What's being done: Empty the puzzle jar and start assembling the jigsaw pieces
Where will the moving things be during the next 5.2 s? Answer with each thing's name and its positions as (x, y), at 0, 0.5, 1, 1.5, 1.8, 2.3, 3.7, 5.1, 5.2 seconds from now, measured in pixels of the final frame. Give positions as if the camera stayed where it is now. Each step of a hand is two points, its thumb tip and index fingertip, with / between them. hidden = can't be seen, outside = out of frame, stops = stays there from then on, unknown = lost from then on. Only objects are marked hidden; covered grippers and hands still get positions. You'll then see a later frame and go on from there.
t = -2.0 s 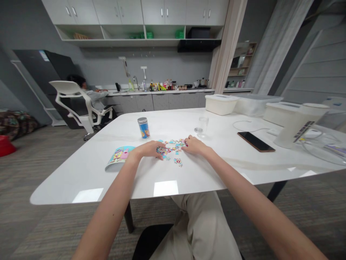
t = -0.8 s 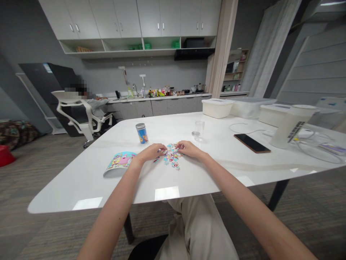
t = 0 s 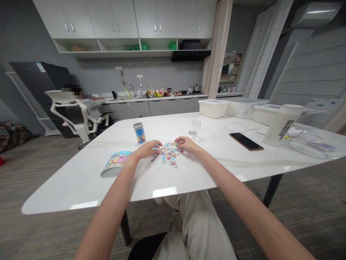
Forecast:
left hand: (158, 151)/(161, 148) (162, 151)/(164, 143) (163, 151)/(159, 143) (160, 151)/(158, 143) (160, 149)/(160, 144) (164, 146)/(160, 144) (163, 152)/(162, 145) (161, 152)/(162, 145) (160, 152)/(162, 145)

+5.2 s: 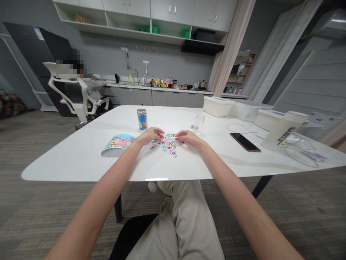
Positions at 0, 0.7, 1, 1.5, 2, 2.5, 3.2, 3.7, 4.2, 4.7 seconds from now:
left hand: (160, 141)/(164, 135) (158, 137)/(164, 135) (159, 138)/(164, 136) (162, 139)/(165, 136) (163, 139)/(166, 137) (162, 139)/(166, 137) (154, 134)/(156, 132) (151, 138)/(156, 134) (155, 137)/(158, 137) (156, 134)/(159, 134)

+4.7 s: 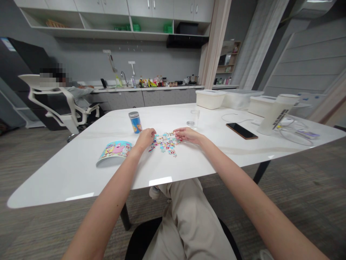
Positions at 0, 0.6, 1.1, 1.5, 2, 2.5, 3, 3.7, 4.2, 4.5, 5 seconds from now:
left hand: (152, 136)/(156, 135) (152, 136)/(156, 134) (152, 136)/(156, 133) (154, 136)/(156, 135) (154, 136)/(156, 134) (148, 140)/(154, 136) (151, 140)/(155, 135) (157, 139)/(153, 134) (155, 137)/(153, 132) (151, 138)/(150, 133) (155, 142)/(155, 136)
right hand: (175, 136)/(173, 134) (174, 138)/(173, 136) (174, 138)/(175, 134) (175, 136)/(175, 132) (176, 138)/(174, 133) (179, 133)/(179, 131) (187, 134)/(182, 133) (186, 134)/(181, 133) stops

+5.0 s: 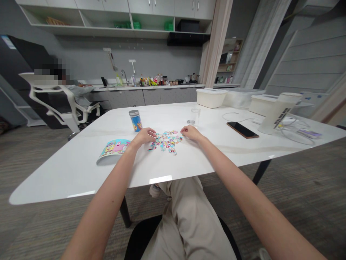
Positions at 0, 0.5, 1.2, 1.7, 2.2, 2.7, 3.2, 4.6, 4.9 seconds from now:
left hand: (155, 141)/(155, 135) (157, 137)/(160, 137) (150, 128)/(154, 135) (149, 132)/(154, 136) (150, 129)/(152, 135) (152, 129)/(153, 138) (153, 132)/(153, 136) stops
right hand: (184, 134)/(181, 134) (184, 134)/(180, 134) (185, 133)/(182, 133) (177, 137)/(176, 135) (182, 134)/(178, 132) (184, 134)/(181, 133) (186, 135)/(185, 134) (180, 133)/(181, 131) (180, 134)/(181, 132)

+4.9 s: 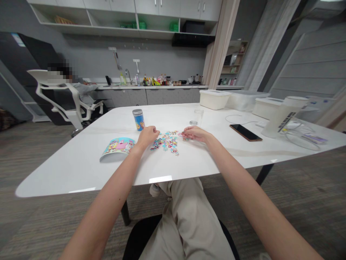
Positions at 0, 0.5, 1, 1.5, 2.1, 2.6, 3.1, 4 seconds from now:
left hand: (156, 132)/(156, 135) (156, 132)/(156, 135) (156, 132)/(155, 135) (161, 142)/(161, 139) (158, 137)/(159, 133) (158, 137)/(160, 132) (160, 139)/(161, 133) (161, 140)/(163, 137)
right hand: (182, 135)/(184, 132) (182, 134)/(182, 132) (181, 135)/(180, 133) (181, 133)/(180, 133) stops

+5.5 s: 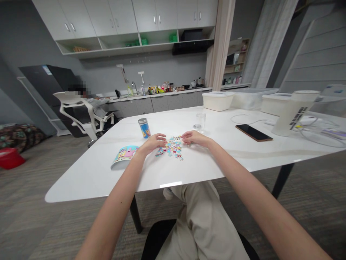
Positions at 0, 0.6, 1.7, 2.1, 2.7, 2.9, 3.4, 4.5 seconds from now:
right hand: (182, 142)/(181, 139) (186, 144)/(182, 141) (188, 145)/(187, 145) (188, 142)/(184, 141) (191, 141)/(185, 141) (190, 141)/(185, 141) (189, 143)/(185, 144) (197, 139)/(191, 138)

